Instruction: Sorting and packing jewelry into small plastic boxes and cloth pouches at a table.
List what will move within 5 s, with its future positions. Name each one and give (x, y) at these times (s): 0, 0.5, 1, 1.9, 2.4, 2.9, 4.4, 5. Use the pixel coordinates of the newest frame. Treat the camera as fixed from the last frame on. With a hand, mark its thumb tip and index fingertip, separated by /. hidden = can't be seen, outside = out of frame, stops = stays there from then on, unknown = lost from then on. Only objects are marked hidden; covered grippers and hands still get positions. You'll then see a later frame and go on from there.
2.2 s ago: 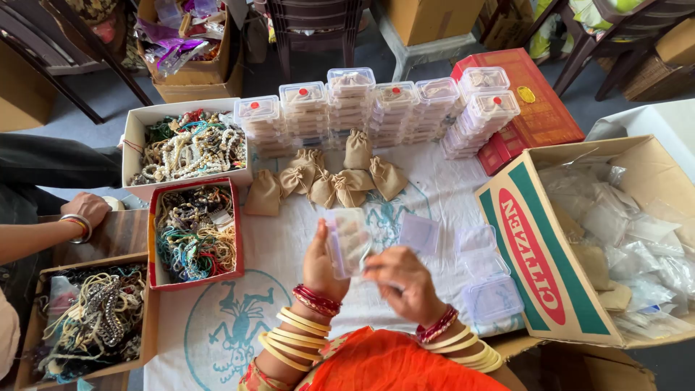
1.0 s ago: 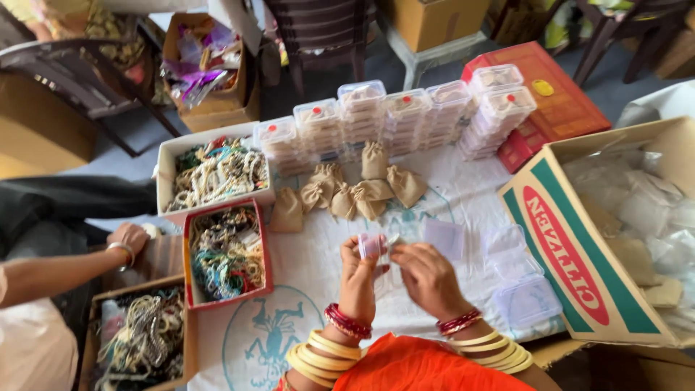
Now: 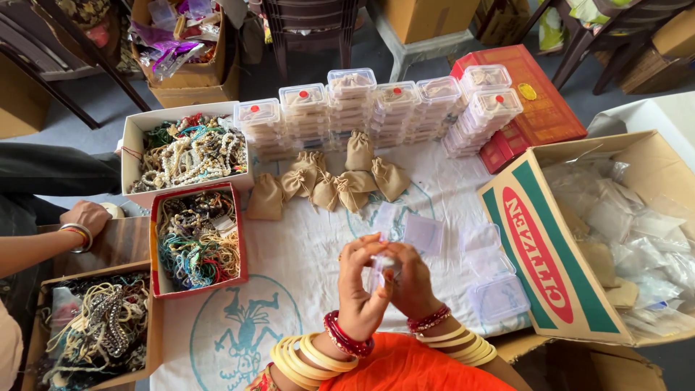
clear hinged plastic box with red dot: (376, 275) (374, 266) (363, 259) (354, 261) (379, 250) (375, 251) (366, 253) (361, 250)
small white wiping cloth: (387, 264) (391, 259) (381, 256) (377, 274) (369, 270) (368, 258) (413, 257) (372, 260)
left hand: (390, 278)/(383, 246) (387, 272)/(379, 243) (378, 263)/(367, 235) (377, 274)/(359, 238) (344, 263)/(364, 233) (335, 251)/(357, 228) (316, 240)/(346, 227) (332, 231)/(354, 214)
right hand: (376, 266)/(391, 247) (378, 259)/(390, 242) (369, 260)/(381, 238) (357, 273)/(365, 257) (375, 298)/(381, 292) (375, 275)/(375, 269) (421, 249)/(417, 230) (379, 275)/(377, 262)

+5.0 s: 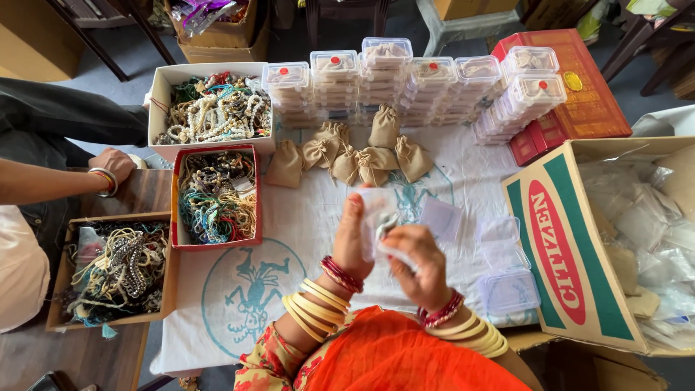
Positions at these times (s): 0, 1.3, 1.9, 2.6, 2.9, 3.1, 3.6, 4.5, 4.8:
clear hinged plastic box with red dot: (376, 220) (402, 242) (367, 208) (388, 218) (417, 232) (393, 225) (394, 234) (386, 223) (370, 217)
small white wiping cloth: (388, 231) (428, 210) (406, 244) (392, 231) (412, 212) (400, 229) (403, 216) (382, 195) (363, 228)
left hand: (350, 198)/(373, 184) (411, 241)/(405, 207) (348, 199)/(346, 183) (358, 199)/(386, 181) (393, 213)/(420, 210) (366, 203)/(391, 191) (373, 209)/(397, 200) (372, 203)/(384, 197) (354, 205)/(369, 203)
right hand: (392, 247)/(392, 234) (427, 218)/(426, 208) (413, 255)/(404, 250) (398, 256)/(391, 250) (414, 238)/(408, 231) (403, 256)/(393, 252) (404, 243)/(396, 236) (382, 205)/(376, 191) (366, 234)/(355, 222)

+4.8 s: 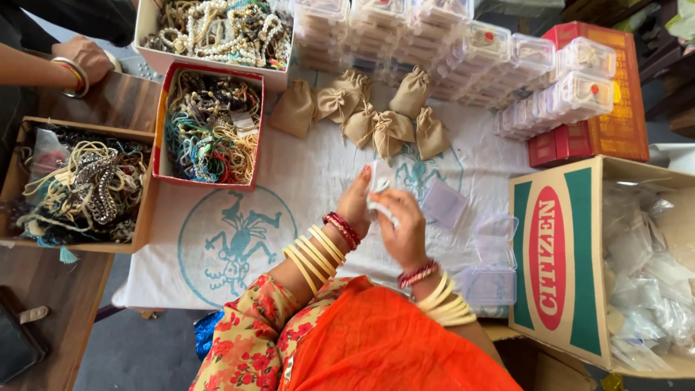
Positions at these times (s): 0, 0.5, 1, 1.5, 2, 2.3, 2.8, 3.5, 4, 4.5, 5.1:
clear hinged plastic box with red dot: (380, 187) (345, 196) (338, 192) (342, 193) (347, 191) (350, 199) (345, 191) (350, 195) (359, 198) (353, 198) (362, 195)
small white wiping cloth: (380, 202) (366, 219) (369, 183) (344, 200) (351, 180) (351, 216) (348, 180) (362, 177) (351, 207) (354, 178) (377, 214)
left hand: (367, 170)/(382, 172) (326, 172)/(335, 177) (347, 227)/(326, 169) (344, 225)/(325, 172) (346, 218)/(336, 176) (346, 220)/(334, 179) (342, 216)/(334, 181) (352, 223)/(335, 174) (343, 218)/(339, 180) (352, 223)/(343, 183) (350, 223)/(348, 190)
right hand: (381, 209)/(375, 193) (369, 235)/(362, 226) (374, 179)/(371, 168) (350, 216)/(338, 203) (351, 203)/(349, 179) (362, 231)/(350, 218) (343, 209)/(341, 186) (367, 194)/(360, 174) (364, 227)/(349, 221) (364, 202)/(353, 180) (381, 218)/(381, 204)

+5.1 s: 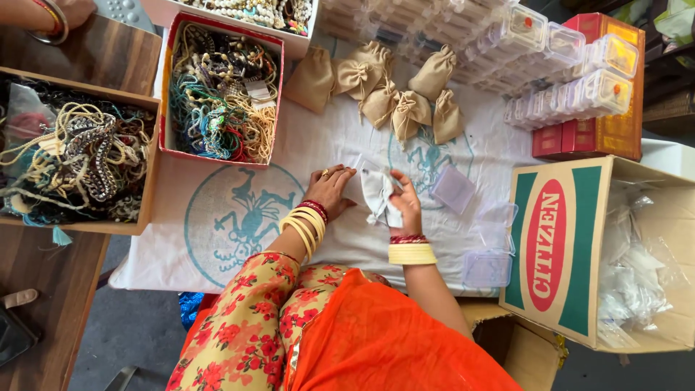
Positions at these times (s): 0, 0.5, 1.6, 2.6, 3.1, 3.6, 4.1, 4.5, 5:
clear hinged plastic box with red dot: (368, 177) (368, 173) (365, 176) (369, 178) (360, 176) (370, 178) (371, 172) (380, 190) (366, 191)
small white wiping cloth: (379, 197) (357, 183) (374, 160) (367, 195) (370, 162) (378, 211) (404, 221) (377, 221) (377, 191)
left hand: (353, 204)/(354, 170) (348, 202)/(352, 168) (355, 204)/(352, 172) (352, 203)/(352, 167) (353, 203)/(350, 166) (352, 201)/(356, 169) (368, 200)/(376, 180) (376, 189)/(373, 178) (349, 174)/(355, 169)
right hand: (383, 201)/(384, 186) (355, 203)/(351, 191) (374, 171)/(375, 153) (373, 211)/(364, 194) (370, 184)/(358, 162) (388, 213)/(376, 204) (406, 225)/(405, 211) (381, 222)/(378, 206) (386, 195)/(376, 184)

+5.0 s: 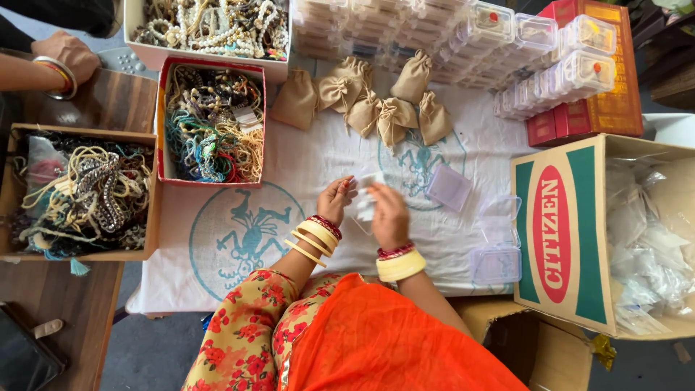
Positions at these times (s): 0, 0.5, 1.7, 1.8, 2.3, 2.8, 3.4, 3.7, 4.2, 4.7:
clear hinged plastic box with red dot: (364, 198) (358, 194) (360, 197) (359, 197) (334, 181) (339, 179) (351, 172) stops
small white wiping cloth: (366, 194) (365, 185) (355, 217) (354, 219) (415, 232) (432, 234) stops
beige drawstring pouch: (396, 115) (396, 115) (396, 115) (396, 115) (396, 115) (396, 115) (396, 115) (399, 113) (384, 191) (386, 209)
left hand: (346, 184)/(352, 178) (347, 183)/(356, 178) (347, 187)/(346, 183) (346, 187)/(344, 180) (323, 170)/(323, 163) (334, 163)/(313, 141) (340, 208)/(333, 176) (343, 198)/(330, 170) (381, 192)/(383, 173) (379, 202)/(382, 194)
right hand: (380, 199)/(369, 189) (372, 196)/(365, 185) (359, 224)/(358, 210) (357, 221)/(354, 208) (428, 217)/(415, 215) (418, 235)/(427, 220) (394, 149)/(396, 131) (398, 138)/(403, 118) (414, 186)/(407, 180) (412, 205)/(414, 187)

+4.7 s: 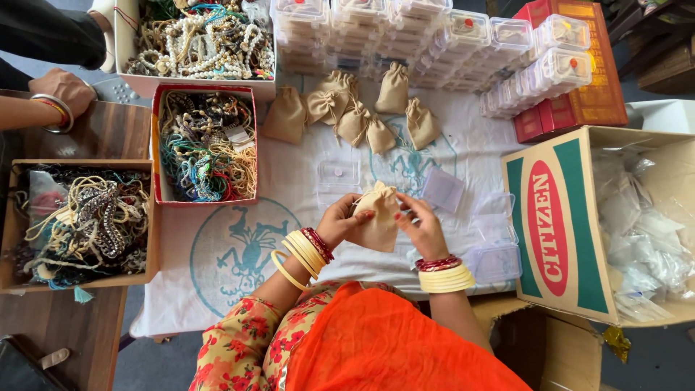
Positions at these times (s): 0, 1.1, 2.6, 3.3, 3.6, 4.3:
beige drawstring pouch: (376, 218) (382, 229) (339, 204) stops
left hand: (369, 213)/(371, 204) (381, 229)/(378, 203) (335, 203)/(316, 187) (324, 206)/(312, 182) (329, 206)/(331, 197) (325, 208)/(308, 180)
right hand: (400, 213)/(401, 195) (397, 222)/(393, 219) (347, 203)/(348, 190) (343, 204)/(350, 189) (349, 206)/(351, 202) (360, 203)/(363, 168)

